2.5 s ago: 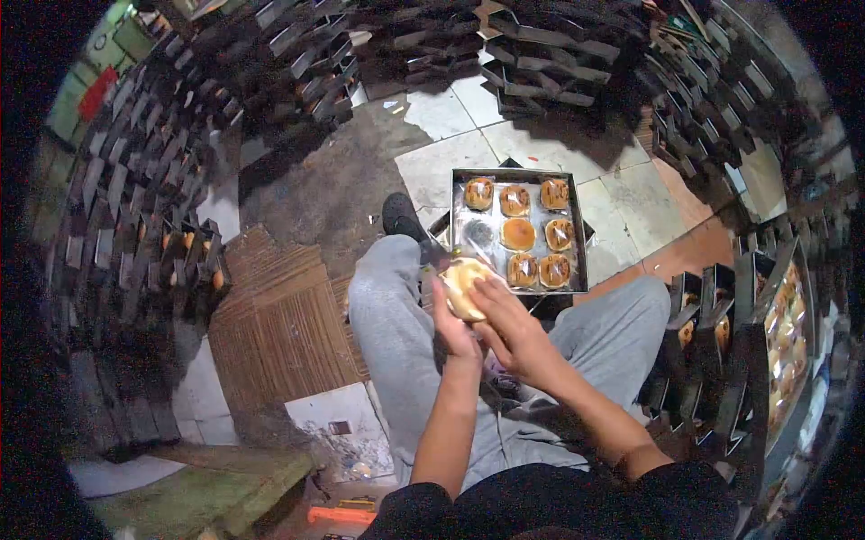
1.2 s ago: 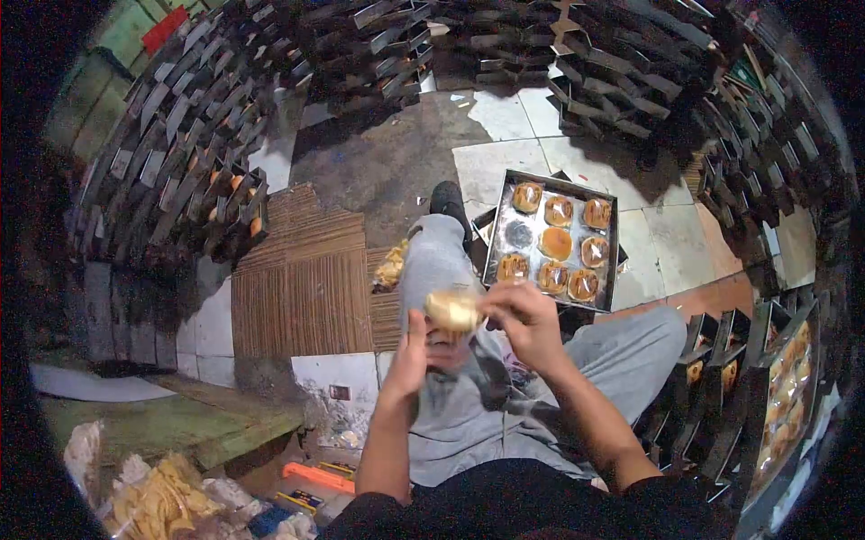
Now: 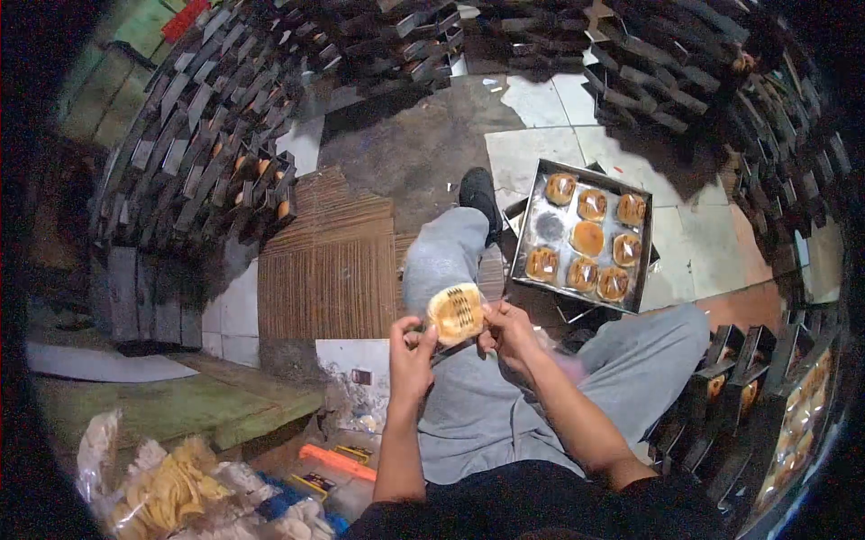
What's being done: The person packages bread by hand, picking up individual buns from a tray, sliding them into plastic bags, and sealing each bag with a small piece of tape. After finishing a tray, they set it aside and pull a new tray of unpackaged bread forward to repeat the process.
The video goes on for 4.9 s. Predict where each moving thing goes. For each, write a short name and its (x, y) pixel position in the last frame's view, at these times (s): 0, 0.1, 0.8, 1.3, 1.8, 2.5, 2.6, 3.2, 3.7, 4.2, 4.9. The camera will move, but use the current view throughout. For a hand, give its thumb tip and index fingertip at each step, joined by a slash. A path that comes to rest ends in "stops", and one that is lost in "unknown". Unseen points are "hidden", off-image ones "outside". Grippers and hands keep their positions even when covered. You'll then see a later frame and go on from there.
bun in printed clear wrapper: (456, 313) (461, 310) (558, 231) (549, 218) stops
round golden bun: (587, 238) (587, 238) (587, 238) (587, 238) (587, 238) (585, 234) (586, 241) (635, 260) (535, 267) (519, 240) (489, 300)
clear printed plastic bag: hidden hidden hidden (548, 350) (586, 319) (489, 168) (491, 161) (501, 197) (524, 249) (519, 240) (489, 298)
left hand: (431, 327)/(425, 327) (440, 326)/(426, 313) (539, 341)/(535, 335) (541, 352)/(542, 341) (577, 323)/(605, 300) (457, 181)/(474, 174) (457, 182)/(475, 173) (482, 195)/(503, 189) (498, 227)/(537, 228) (501, 240)/(530, 234) (461, 310)/(463, 310)
right hand: (487, 302)/(480, 311) (494, 303)/(484, 308) (575, 236)/(576, 243) (547, 363)/(549, 350) (573, 351)/(580, 319) (596, 231)/(602, 236) (599, 234)/(606, 240) (661, 269)/(651, 257) (533, 317)/(534, 283) (523, 295)/(523, 287) (517, 298)/(520, 291)

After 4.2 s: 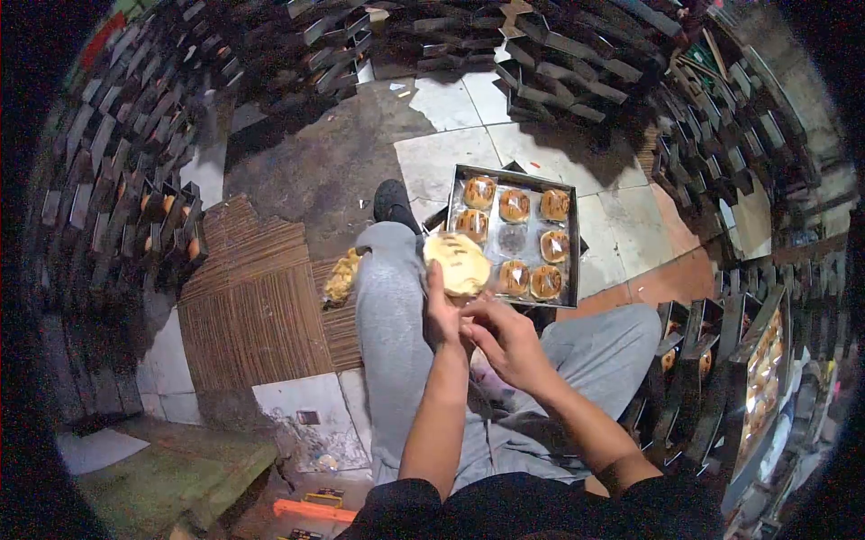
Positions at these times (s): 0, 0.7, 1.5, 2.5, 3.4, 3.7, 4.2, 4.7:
bun in printed clear wrapper: (472, 225) (472, 225) (472, 225) (472, 225) (529, 128) (801, 168) (796, 348) (806, 342)
round golden bun: (457, 265) (443, 345) (424, 340) (517, 243) (570, 193) (798, 232) (781, 390) (795, 380)
square metal tray of wrapped buns: (512, 238) (512, 238) (512, 238) (512, 238) (542, 189) (770, 229) (770, 390) (783, 378)
clear printed plastic bag: (457, 265) (444, 343) (421, 331) (517, 243) (570, 193) (797, 229) (781, 389) (795, 380)
left hand: (437, 267)/(465, 255) (412, 355)/(412, 352) (386, 319)/(376, 329) (466, 275)/(456, 263) (459, 339)/(452, 330) (478, 333)/(471, 321) (476, 344)/(466, 332) (487, 325)/(475, 315)
right hand: (474, 327)/(472, 318) (472, 334)/(473, 327) (450, 284)/(448, 289) (534, 247)/(543, 247) (587, 320)/(592, 326) (744, 391)/(741, 397) (734, 476)/(736, 467) (711, 363)/(715, 351)

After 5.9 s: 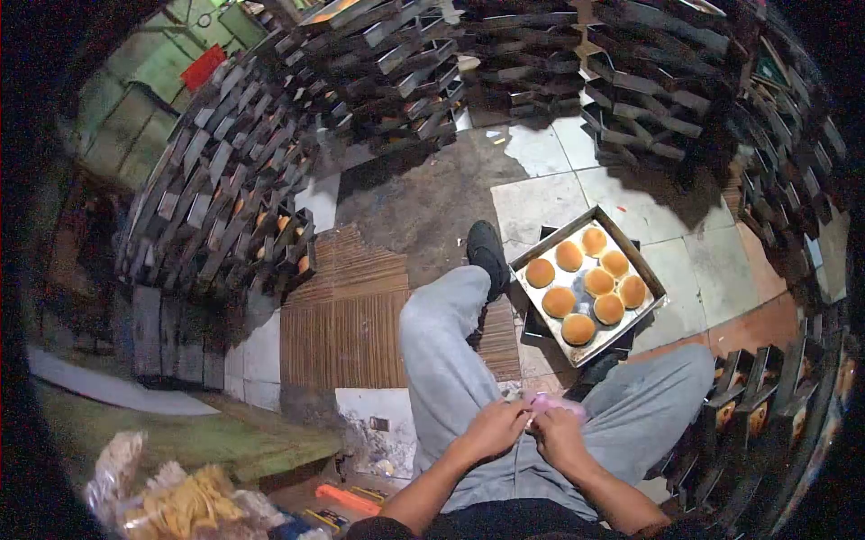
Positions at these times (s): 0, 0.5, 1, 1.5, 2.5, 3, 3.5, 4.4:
round golden bun: (539, 273) (539, 273) (539, 273) (539, 273) (539, 322) (520, 287) (488, 296) (481, 372)
clear printed plastic bag: (538, 409) (541, 413) (551, 388) (463, 249) (481, 248) (518, 284) (488, 296) (480, 373)
left hand: (527, 419)/(529, 407) (539, 416)/(539, 401) (569, 383)/(587, 357) (461, 231)/(465, 230) (456, 239)/(478, 232) (496, 300)/(522, 288) (458, 295)/(494, 282) (443, 356)/(437, 357)
right hand: (538, 431)/(536, 418) (558, 419)/(552, 404) (558, 411)/(568, 364) (504, 318)/(505, 289) (552, 327)/(556, 304) (515, 342)/(516, 311) (530, 395)/(529, 396) (516, 352)/(518, 349)

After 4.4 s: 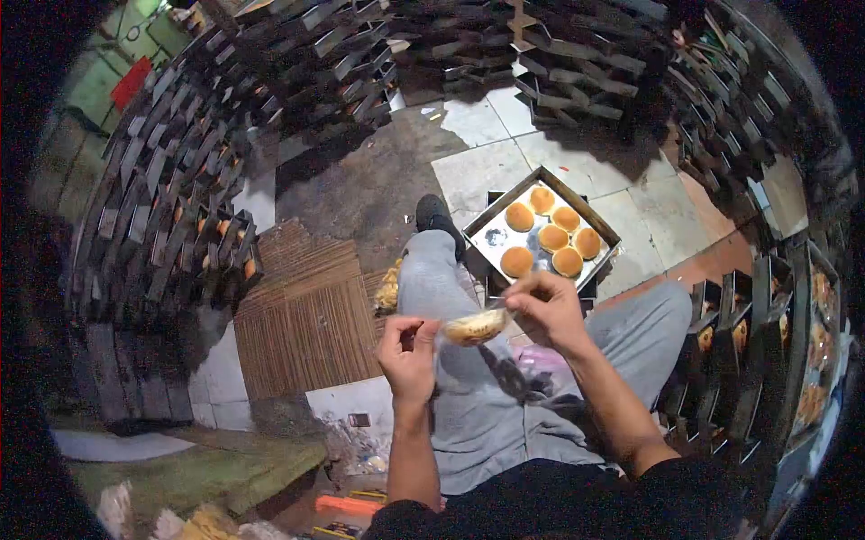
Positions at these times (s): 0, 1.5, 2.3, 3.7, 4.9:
round golden bun: (474, 327) (505, 288) (520, 340) (461, 313) (495, 240)
clear printed plastic bag: (474, 327) (503, 300) (510, 334) (455, 305) (495, 240)
left hand: (432, 317)/(425, 320) (480, 276)/(483, 273) (477, 303)/(476, 306) (408, 286)/(401, 293) (525, 367)/(523, 364)
right hand: (507, 298)/(507, 296) (540, 297)/(531, 256) (566, 296)/(571, 292) (465, 261)/(468, 265) (516, 292)/(523, 291)

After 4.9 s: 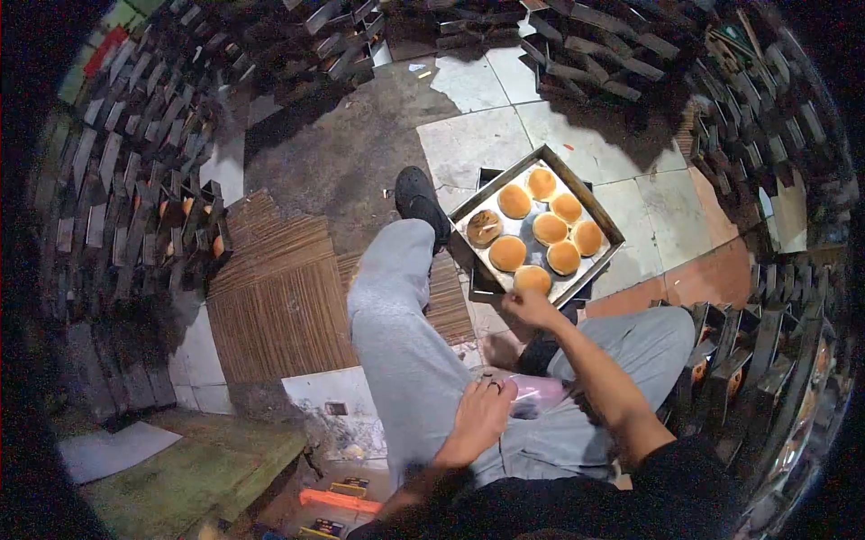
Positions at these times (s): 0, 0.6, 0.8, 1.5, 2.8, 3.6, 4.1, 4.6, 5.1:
round golden bun: (507, 252) (507, 252) (507, 252) (507, 252) (462, 318) (437, 276) (426, 346) (459, 368) (417, 343)
clear printed plastic bag: hidden (518, 395) (537, 392) (429, 248) (429, 271) (437, 281) (426, 354) (452, 370) (418, 345)
left hand: (511, 402)/(509, 397) (531, 416)/(530, 377) (531, 390)/(534, 363) (428, 233)/(427, 221) (401, 288)/(443, 266) (405, 302)/(448, 275) (400, 387)/(393, 372) (401, 375)/(392, 380) (407, 387)/(398, 375)
right hand: (506, 299)/(513, 297) (549, 413)/(540, 405) (579, 391)/(576, 376) (479, 317)/(476, 278) (480, 393)/(472, 363) (506, 433)/(503, 428) (460, 372)/(455, 365) (480, 340)/(479, 333) (451, 340)/(444, 350)

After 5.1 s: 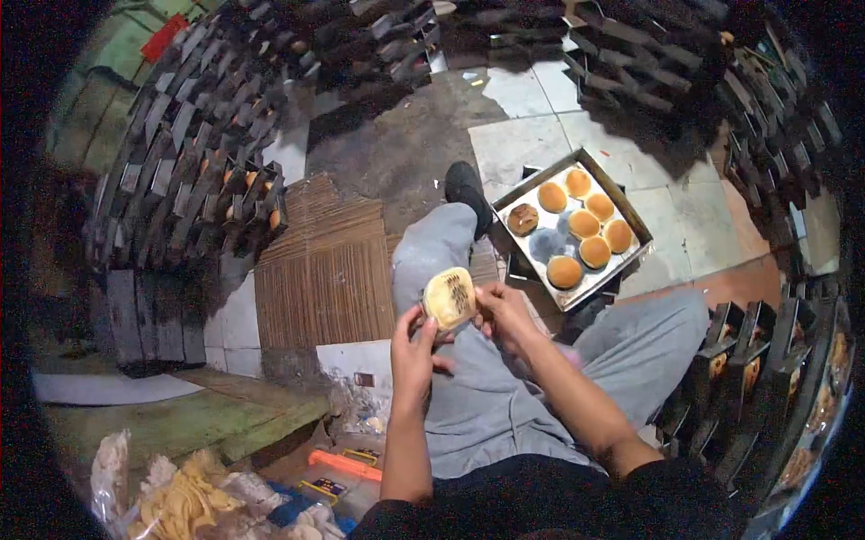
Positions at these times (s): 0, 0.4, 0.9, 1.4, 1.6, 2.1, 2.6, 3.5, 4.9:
round golden bun: (450, 298) (558, 269) (540, 240) stops
round golden bun: (564, 273) (564, 273) (564, 273) (564, 273) (564, 273) (564, 273) (564, 275) (506, 267) (470, 292)
clear printed plastic bag: (450, 298) (558, 269) (540, 240) stops
clear printed plastic bag: hidden hidden (534, 352) (558, 358) (564, 329) (539, 283) (451, 177) (484, 221) (469, 291)
left hand: (434, 320)/(428, 313) (531, 362)/(531, 354) (526, 369)/(522, 357) (544, 350)/(550, 323) (550, 306)/(566, 291) (555, 275)/(549, 229) (427, 166)/(445, 158) (447, 207)/(475, 196) (421, 289)/(460, 269)
right hand: (480, 290)/(472, 301) (565, 257)/(561, 261) (535, 351)/(538, 342) (581, 351)/(580, 332) (576, 348)/(582, 315) (522, 309)/(545, 240) (568, 276)/(575, 285) (522, 307)/(529, 264) (505, 315)/(500, 300)

